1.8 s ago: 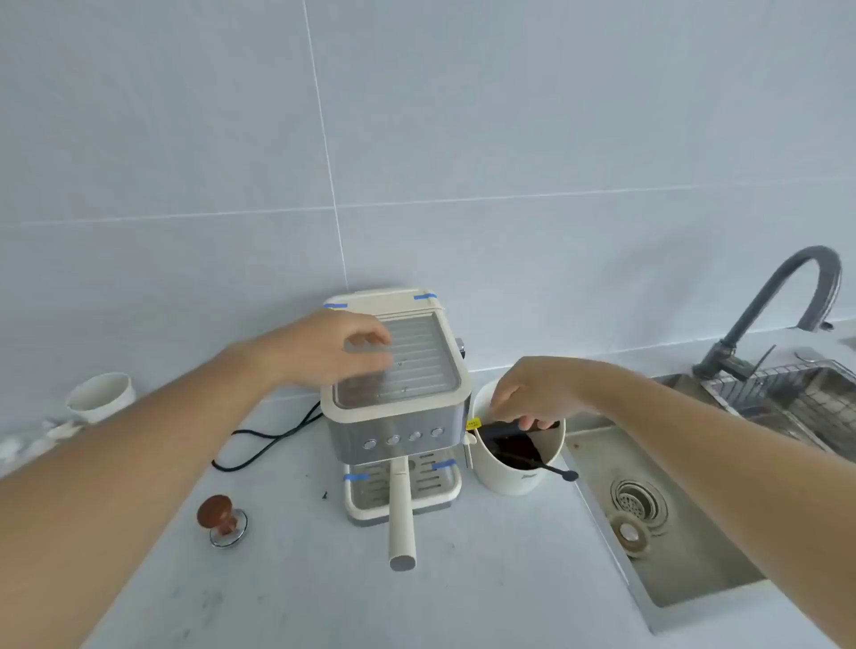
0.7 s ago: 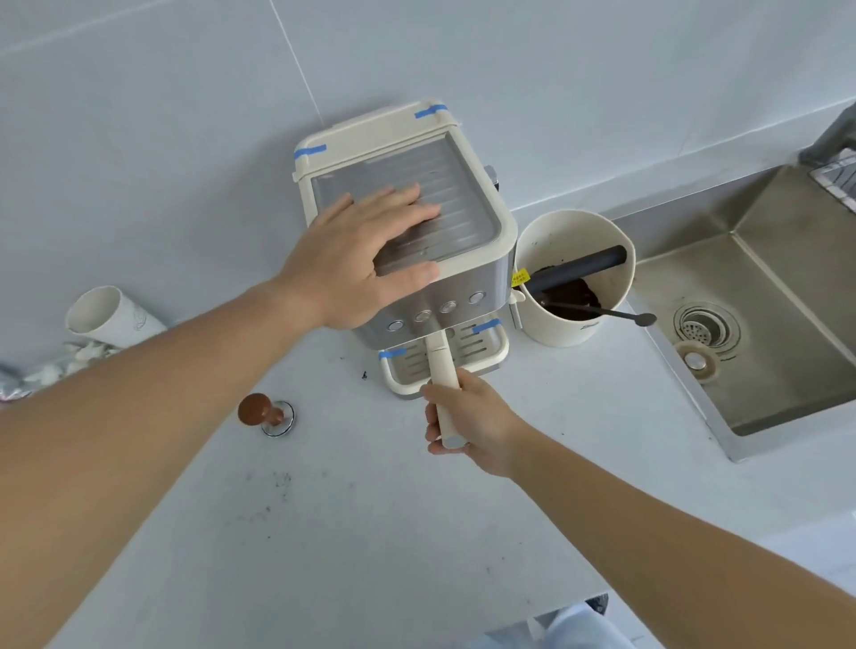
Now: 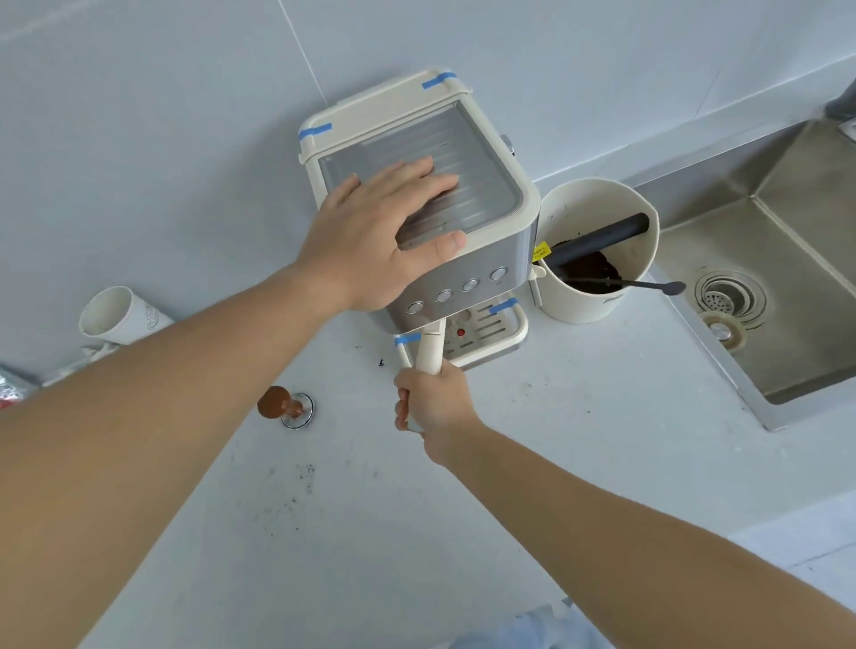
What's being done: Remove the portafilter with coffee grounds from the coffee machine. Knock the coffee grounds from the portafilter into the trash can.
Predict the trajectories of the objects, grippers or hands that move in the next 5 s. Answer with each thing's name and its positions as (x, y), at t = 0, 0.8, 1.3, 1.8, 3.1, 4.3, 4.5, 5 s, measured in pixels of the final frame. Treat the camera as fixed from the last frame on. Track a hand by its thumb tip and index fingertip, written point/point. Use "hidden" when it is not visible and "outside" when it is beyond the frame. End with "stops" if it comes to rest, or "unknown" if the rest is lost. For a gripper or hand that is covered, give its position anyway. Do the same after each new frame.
portafilter with cream handle: (431, 349) (399, 354) (440, 409) (574, 419) (685, 229) (633, 233) (630, 234) (640, 228)
left hand: (456, 232)/(452, 175) (456, 231)/(454, 175) (457, 231)/(455, 174) (459, 235)/(449, 177) (474, 168)/(453, 174) stops
right hand: (405, 390)/(412, 381) (366, 367)/(374, 361) (407, 449)/(419, 447) (539, 466)/(556, 459) (641, 275)/(633, 280) (614, 287)/(619, 263) stops

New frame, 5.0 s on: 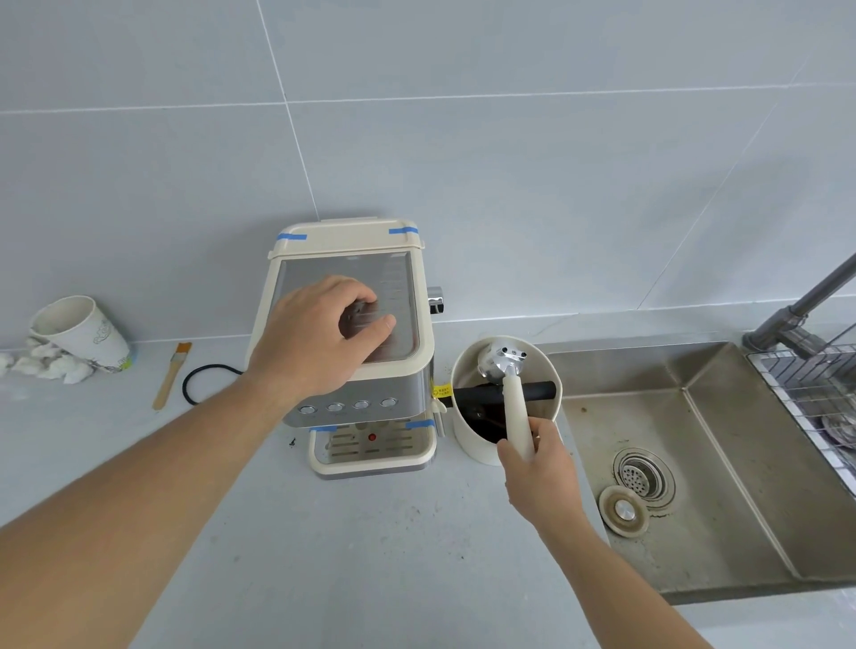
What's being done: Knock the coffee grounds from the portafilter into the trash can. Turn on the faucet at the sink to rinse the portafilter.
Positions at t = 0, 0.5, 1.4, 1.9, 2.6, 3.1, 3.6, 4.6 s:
portafilter with cream handle: (515, 403) (526, 397) (544, 383) (687, 381) outside outside outside (845, 406)
left hand: (389, 316)/(375, 308) (382, 317)/(374, 306) (385, 322)/(375, 317) (564, 344)/(567, 348) outside outside outside (855, 390)/outside
right hand: (505, 442)/(514, 426) (511, 426)/(513, 422) (545, 409)/(510, 387) (698, 412)/(637, 409) outside outside outside outside/(849, 337)

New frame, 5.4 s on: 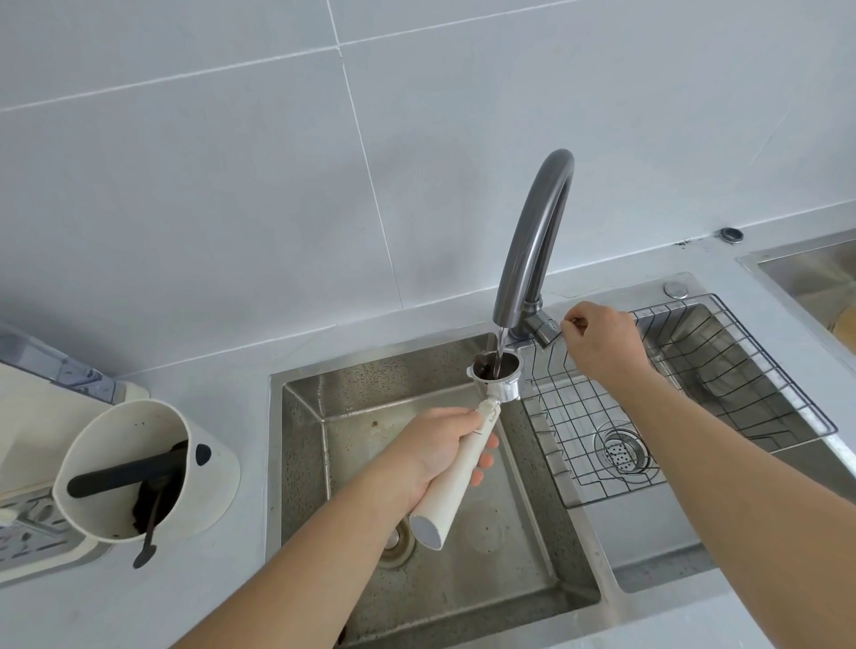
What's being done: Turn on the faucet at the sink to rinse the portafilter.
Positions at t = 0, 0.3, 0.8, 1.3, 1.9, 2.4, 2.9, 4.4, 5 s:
portafilter with cream handle: (472, 442) (459, 451) (443, 456) (465, 451) (438, 449) (450, 433) (462, 457) (468, 461) (455, 462)
left hand: (482, 419)/(492, 420) (470, 426)/(481, 435) (454, 433)/(470, 437) (475, 431)/(490, 435) (448, 425)/(458, 437) (461, 414)/(478, 398) (470, 438)/(478, 440) (475, 437)/(487, 442) (466, 439)/(475, 446)

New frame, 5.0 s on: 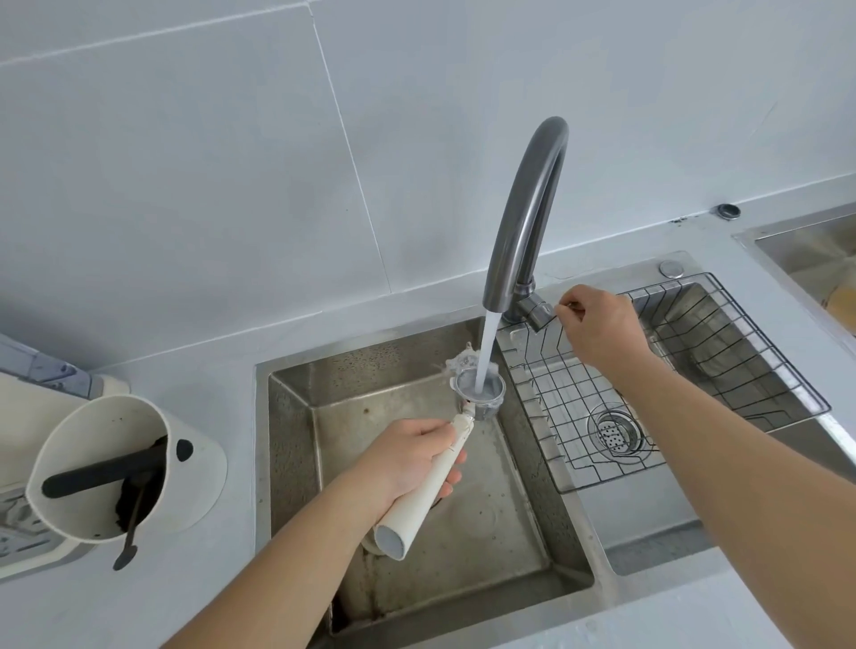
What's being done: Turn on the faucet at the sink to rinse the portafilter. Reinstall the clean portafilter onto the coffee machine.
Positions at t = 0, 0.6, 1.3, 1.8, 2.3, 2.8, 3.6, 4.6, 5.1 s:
portafilter with cream handle: (447, 452) (439, 449) (382, 403) (377, 397) (373, 400) (365, 425) (385, 462) (403, 473) (328, 484)
left hand: (457, 429)/(467, 435) (452, 427)/(464, 428) (399, 403)/(405, 378) (373, 406)/(386, 373) (368, 411)/(380, 378) (378, 409)/(385, 388) (395, 432)/(400, 427) (404, 446)/(413, 435) (329, 462)/(339, 446)
right hand: (561, 303)/(561, 310) (563, 300)/(561, 306) (560, 284)/(574, 280) (561, 285)/(574, 282) (562, 285)/(574, 284) (561, 287)/(574, 285) (566, 293)/(572, 278) (401, 520)/(391, 498) (333, 533)/(326, 507)

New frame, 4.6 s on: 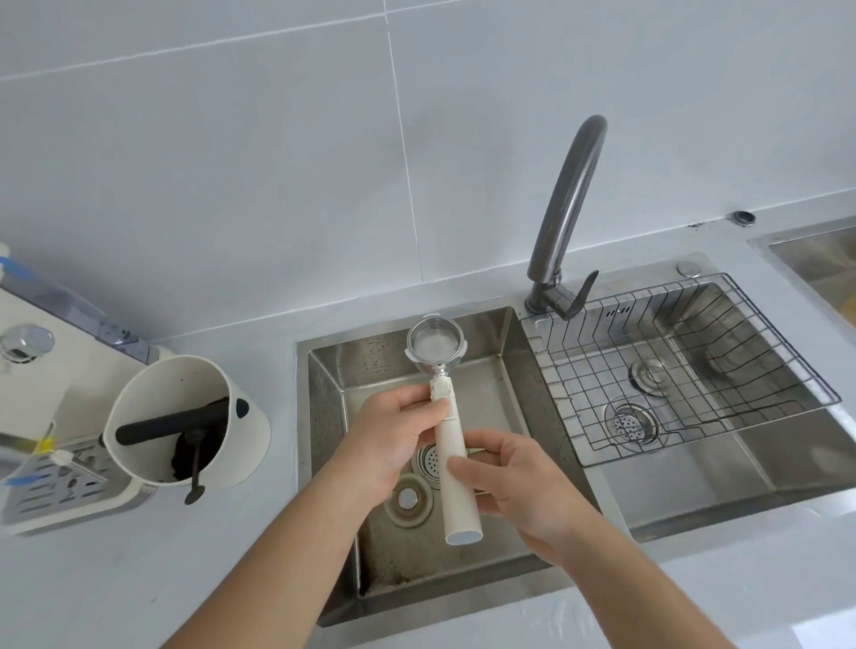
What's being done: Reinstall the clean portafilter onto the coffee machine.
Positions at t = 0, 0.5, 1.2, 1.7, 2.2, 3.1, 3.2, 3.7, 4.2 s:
portafilter with cream handle: (448, 426) (383, 430) (165, 488) (32, 551) outside outside outside outside outside
left hand: (449, 403)/(456, 395) (384, 411)/(393, 398) (169, 468)/(168, 453) (35, 530)/(46, 507) outside/(15, 562) outside outside outside outside
right hand: (449, 463)/(438, 446) (389, 470)/(380, 451) (160, 528)/(163, 518) (17, 596)/(29, 589) outside outside outside outside outside

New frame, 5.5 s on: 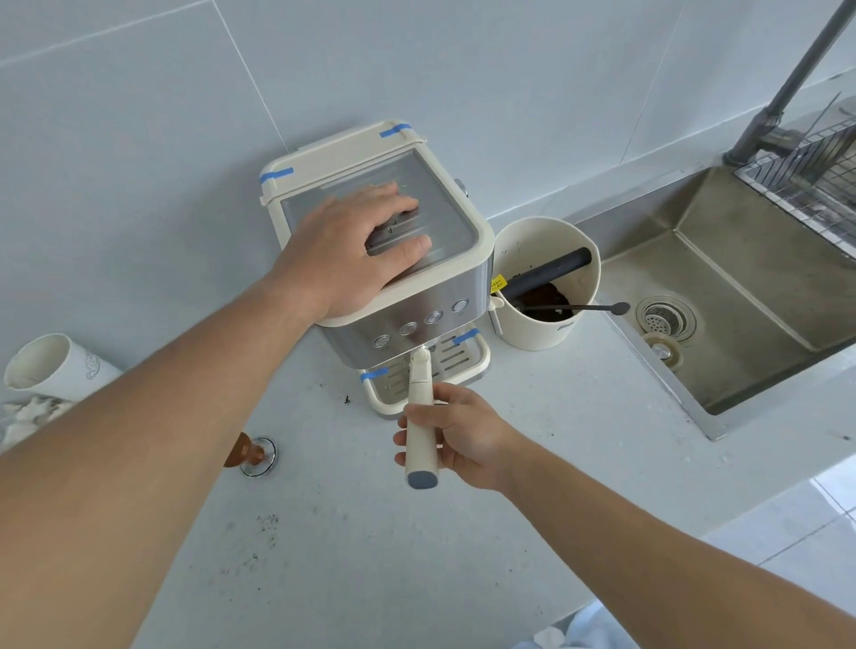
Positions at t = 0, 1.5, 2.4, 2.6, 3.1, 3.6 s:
portafilter with cream handle: (420, 384) (342, 380) (413, 380) (421, 378) (430, 376) (429, 376)
right hand: (402, 416)/(403, 399) (321, 374)/(343, 356) (394, 423)/(387, 403) (413, 425)/(400, 402) (428, 430)/(410, 399) (433, 415)/(423, 408)

